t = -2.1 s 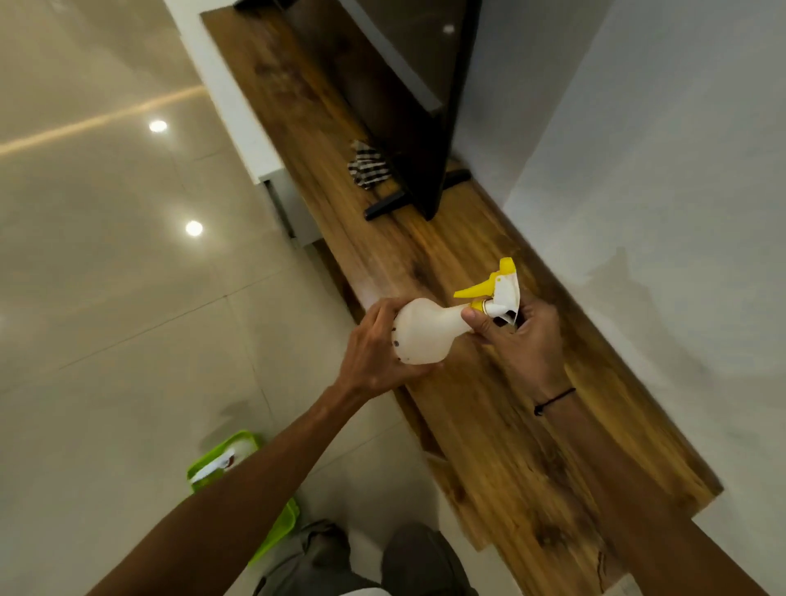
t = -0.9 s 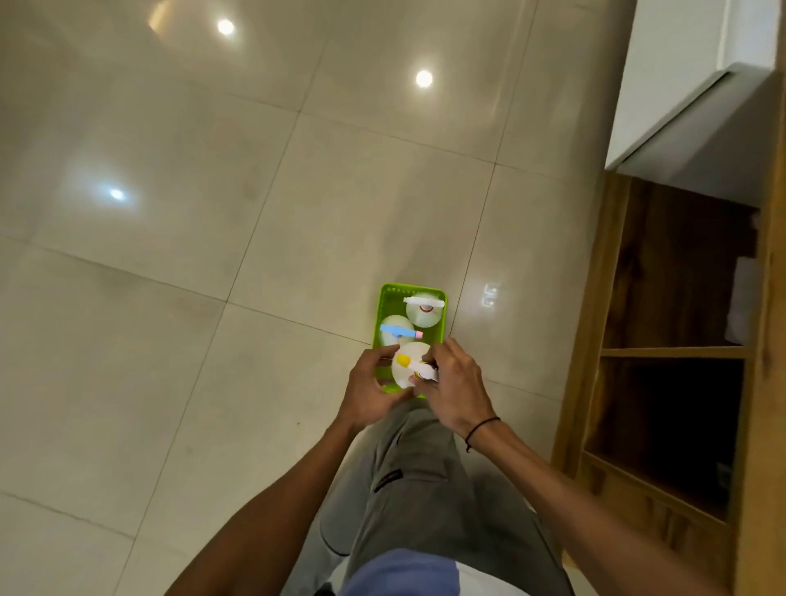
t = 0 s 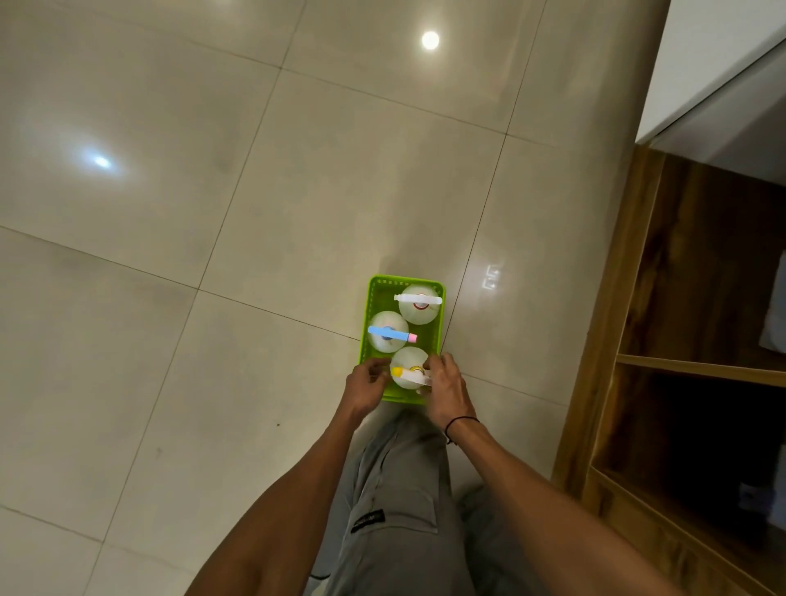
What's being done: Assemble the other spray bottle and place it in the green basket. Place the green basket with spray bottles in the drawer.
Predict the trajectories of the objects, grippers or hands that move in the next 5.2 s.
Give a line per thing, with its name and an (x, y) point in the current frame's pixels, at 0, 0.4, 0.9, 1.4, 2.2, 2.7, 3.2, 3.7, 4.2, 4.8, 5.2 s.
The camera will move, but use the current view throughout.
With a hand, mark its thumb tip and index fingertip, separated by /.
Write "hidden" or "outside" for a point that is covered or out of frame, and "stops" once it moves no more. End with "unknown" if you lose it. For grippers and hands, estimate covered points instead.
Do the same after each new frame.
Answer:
spray bottle with yellow and white trigger: (410, 369) (410, 370) (415, 371) (447, 336) (566, 269) (584, 208) (574, 165) (585, 206) (567, 214) (561, 224) (561, 224)
green plastic basket: (402, 339) (402, 339) (407, 339) (446, 296) (556, 227) (581, 168) (576, 130) (582, 178) (563, 189) (557, 199) (557, 199)
left hand: (388, 374)/(388, 363) (367, 358)/(369, 356) (376, 357)/(373, 330) (395, 306)/(405, 276) (507, 236)/(511, 205) (533, 163)/(539, 136) (525, 117)/(534, 96) (550, 172)/(547, 154) (538, 183)/(533, 170) (539, 186)/(518, 158) (588, 114)/(584, 96)
right hand: (425, 388)/(426, 368) (454, 373)/(450, 358) (433, 346)/(441, 339) (483, 306)/(489, 308) (616, 227)/(610, 225) (639, 177)/(640, 171) (631, 138)/(633, 137) (628, 174)/(628, 178) (602, 191)/(602, 188) (611, 195)/(614, 192) (684, 133)/(695, 117)

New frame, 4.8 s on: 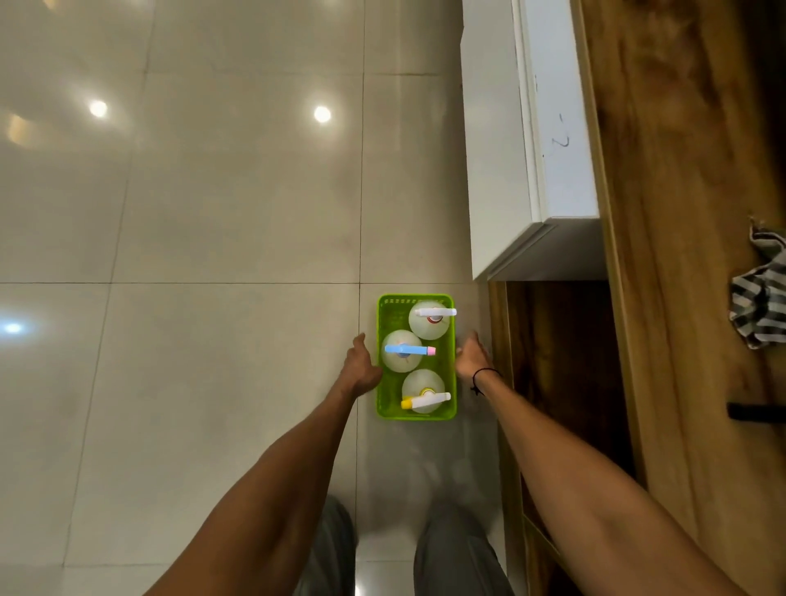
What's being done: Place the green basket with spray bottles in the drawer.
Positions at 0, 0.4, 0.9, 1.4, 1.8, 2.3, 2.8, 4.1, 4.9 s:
spray bottle with yellow and white trigger: (424, 393) (424, 393) (424, 393) (424, 393) (424, 393) (424, 393) (424, 393) (426, 406) (444, 400)
green plastic basket: (416, 358) (416, 358) (416, 358) (416, 358) (416, 358) (416, 358) (416, 358) (416, 361) (429, 340)
left hand: (385, 370)/(361, 335) (395, 313)/(390, 286) (438, 252)/(439, 236) (414, 193)/(417, 206) (353, 188)/(362, 204) (304, 191)/(320, 201) (341, 275)/(359, 298) (384, 325)/(370, 339) (382, 298)/(371, 307)
right hand: (461, 351)/(467, 338) (495, 301)/(504, 275) (483, 292)/(494, 256) (435, 274)/(419, 262) (362, 219)/(366, 252) (316, 221)/(327, 260) (428, 273)/(427, 282) (463, 336)/(465, 339) (491, 323)/(498, 306)

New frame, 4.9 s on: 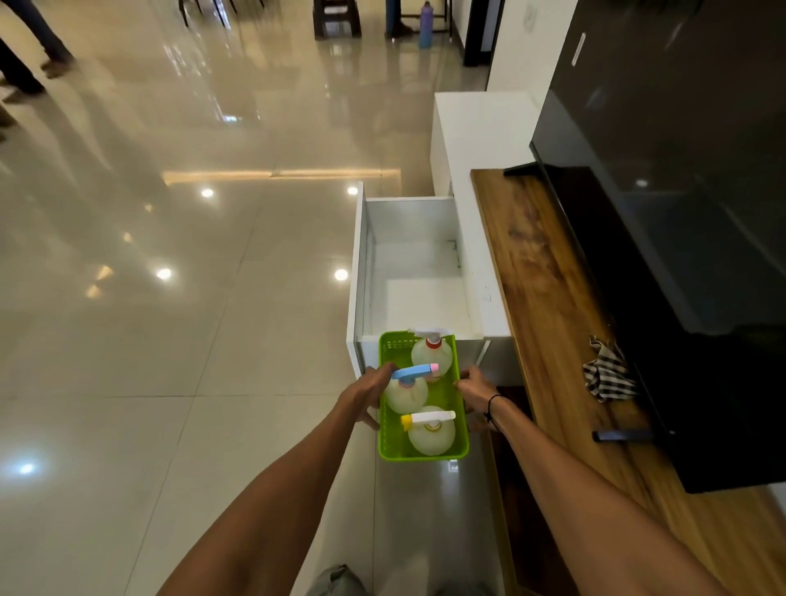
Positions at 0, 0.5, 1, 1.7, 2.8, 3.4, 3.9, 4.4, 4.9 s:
spray bottle with yellow and white trigger: (431, 429) (421, 384) (422, 308) (418, 291) (419, 305) (419, 305) (419, 305) hidden hidden
green plastic basket: (421, 396) (412, 352) (413, 291) (411, 281) (412, 294) (412, 294) (412, 294) (412, 294) hidden
white drawer: (411, 276) (411, 276) (411, 276) (411, 276) (411, 276) (401, 276) (422, 277) (444, 273) (455, 270)
left hand: (396, 370)/(390, 381) (386, 319)/(377, 337) (386, 256)/(383, 280) (389, 245)/(389, 270) (388, 260)/(384, 272) (363, 267)/(359, 270) (398, 272)/(398, 270) (430, 276)/(428, 274) (458, 279)/(453, 277)
right hand: (452, 385)/(458, 379) (445, 341)/(451, 332) (445, 286)/(445, 273) (437, 278)/(436, 267) (436, 274)/(439, 270) (358, 339)/(356, 330) (399, 341)/(397, 331) (436, 341)/(434, 332) (466, 346)/(460, 337)

